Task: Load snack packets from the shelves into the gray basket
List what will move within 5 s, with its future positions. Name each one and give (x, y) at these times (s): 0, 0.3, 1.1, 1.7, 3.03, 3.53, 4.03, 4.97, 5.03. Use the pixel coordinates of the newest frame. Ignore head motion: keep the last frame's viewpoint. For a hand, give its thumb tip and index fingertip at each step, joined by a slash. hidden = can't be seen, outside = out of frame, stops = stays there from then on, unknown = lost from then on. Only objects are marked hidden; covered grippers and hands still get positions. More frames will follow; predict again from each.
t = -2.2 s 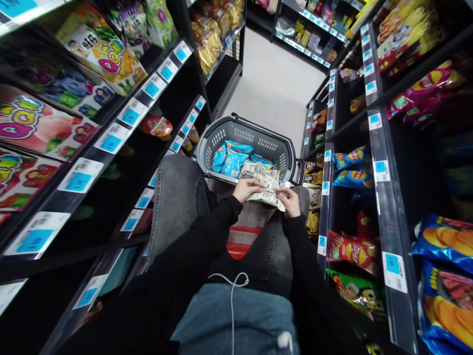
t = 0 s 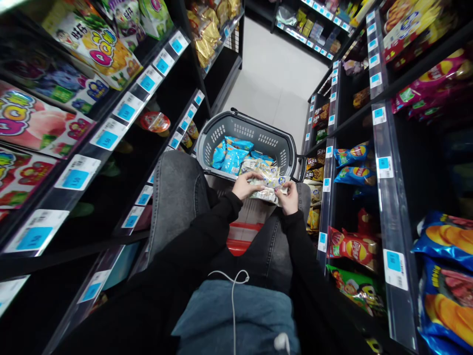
cream snack packet: (269, 186) (268, 182) (267, 184) (254, 170) hidden hidden hidden hidden hidden
cream snack packet: hidden hidden hidden hidden (316, 176) (311, 183) (308, 189) (294, 188) (286, 188)
left hand: (266, 188)/(262, 180) (265, 183)/(258, 164) (256, 174)/(255, 173) (230, 159)/(235, 162) (250, 182)/(245, 185) (244, 199)/(240, 201) (243, 201)/(240, 202) (268, 174)/(274, 173) (268, 176)/(274, 170)
right hand: (277, 189)/(285, 186) (283, 186)/(287, 178) (285, 184)/(281, 188) (270, 164)/(268, 166) unknown

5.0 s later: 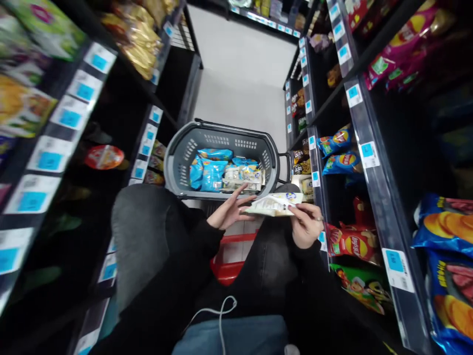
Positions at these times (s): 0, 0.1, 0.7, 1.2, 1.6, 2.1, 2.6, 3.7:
cream snack packet: (273, 205) (264, 208) (248, 210) (251, 211) (253, 208) (253, 208) (255, 208) (254, 201)
left hand: (240, 197)/(250, 189) (238, 201)/(248, 187) (241, 214)/(242, 201) (243, 215)/(244, 206) (244, 211)/(242, 207) (247, 215)/(246, 211) (252, 215)/(246, 213) (243, 211)/(241, 194)
right hand: (297, 212)/(290, 209) (283, 214)/(275, 211) (261, 216)/(263, 202) (258, 215)/(258, 210) (262, 209)/(260, 209) (261, 209)/(261, 210) (260, 212)/(269, 213) (261, 209)/(259, 201)

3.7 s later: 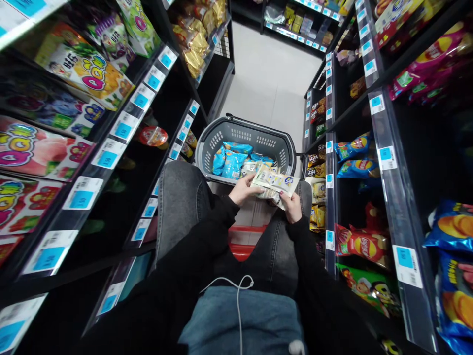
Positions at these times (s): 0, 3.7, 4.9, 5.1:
cream snack packet: hidden (321, 196) (262, 186) (263, 188)
left hand: (265, 190)/(263, 177) (255, 195)/(255, 195) (261, 189)/(260, 181) (261, 189)/(260, 183)
right hand: (280, 192)/(278, 186) (320, 200)/(316, 201) (272, 190)/(276, 187) (270, 190)/(273, 189)

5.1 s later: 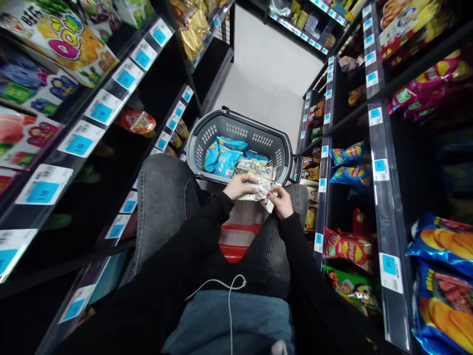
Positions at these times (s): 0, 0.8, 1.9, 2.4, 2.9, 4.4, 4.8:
cream snack packet: (260, 190) (262, 185) (263, 191) (268, 183) (263, 176) (267, 172) (267, 172)
cream snack packet: hidden hidden hidden hidden hidden (302, 190) (314, 193)
left hand: (259, 192)/(257, 185) (256, 188)/(257, 184) (261, 188)/(251, 183) (253, 177)/(247, 174) (249, 195)/(247, 191) (234, 211)/(232, 210) (249, 201)/(246, 199)
right hand: (267, 193)/(270, 192) (274, 192)/(273, 190) (269, 194)/(268, 185) (278, 185)/(277, 185) (269, 176)/(270, 177) (309, 193)/(308, 192) (319, 200)/(316, 196)

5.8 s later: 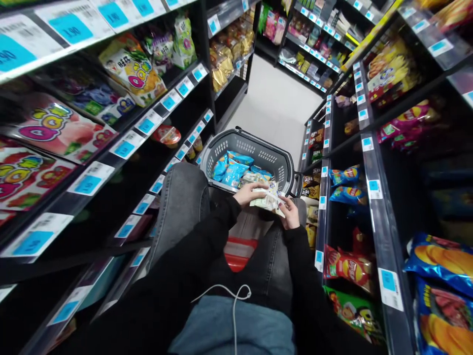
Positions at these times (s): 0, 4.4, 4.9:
cream snack packet: (268, 199) (267, 189) hidden
left hand: (268, 197)/(269, 190) (249, 214)/(246, 216) (274, 204)/(271, 208)

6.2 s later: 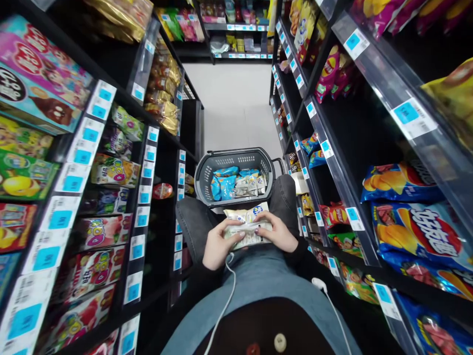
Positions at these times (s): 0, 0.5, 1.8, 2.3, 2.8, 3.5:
cream snack packet: (247, 225) (242, 221) (247, 240) (250, 243) (244, 238) (241, 183)
left hand: (245, 235)/(240, 226) (238, 226)/(231, 227) (235, 241)/(231, 238) (235, 246)/(226, 252) (225, 243)/(220, 247) (205, 222)/(191, 220)
right hand: (255, 230)/(254, 223) (253, 226)/(247, 225) (259, 234)/(260, 223) (262, 240)/(259, 225) (259, 239)/(256, 237) (244, 188)/(245, 184)

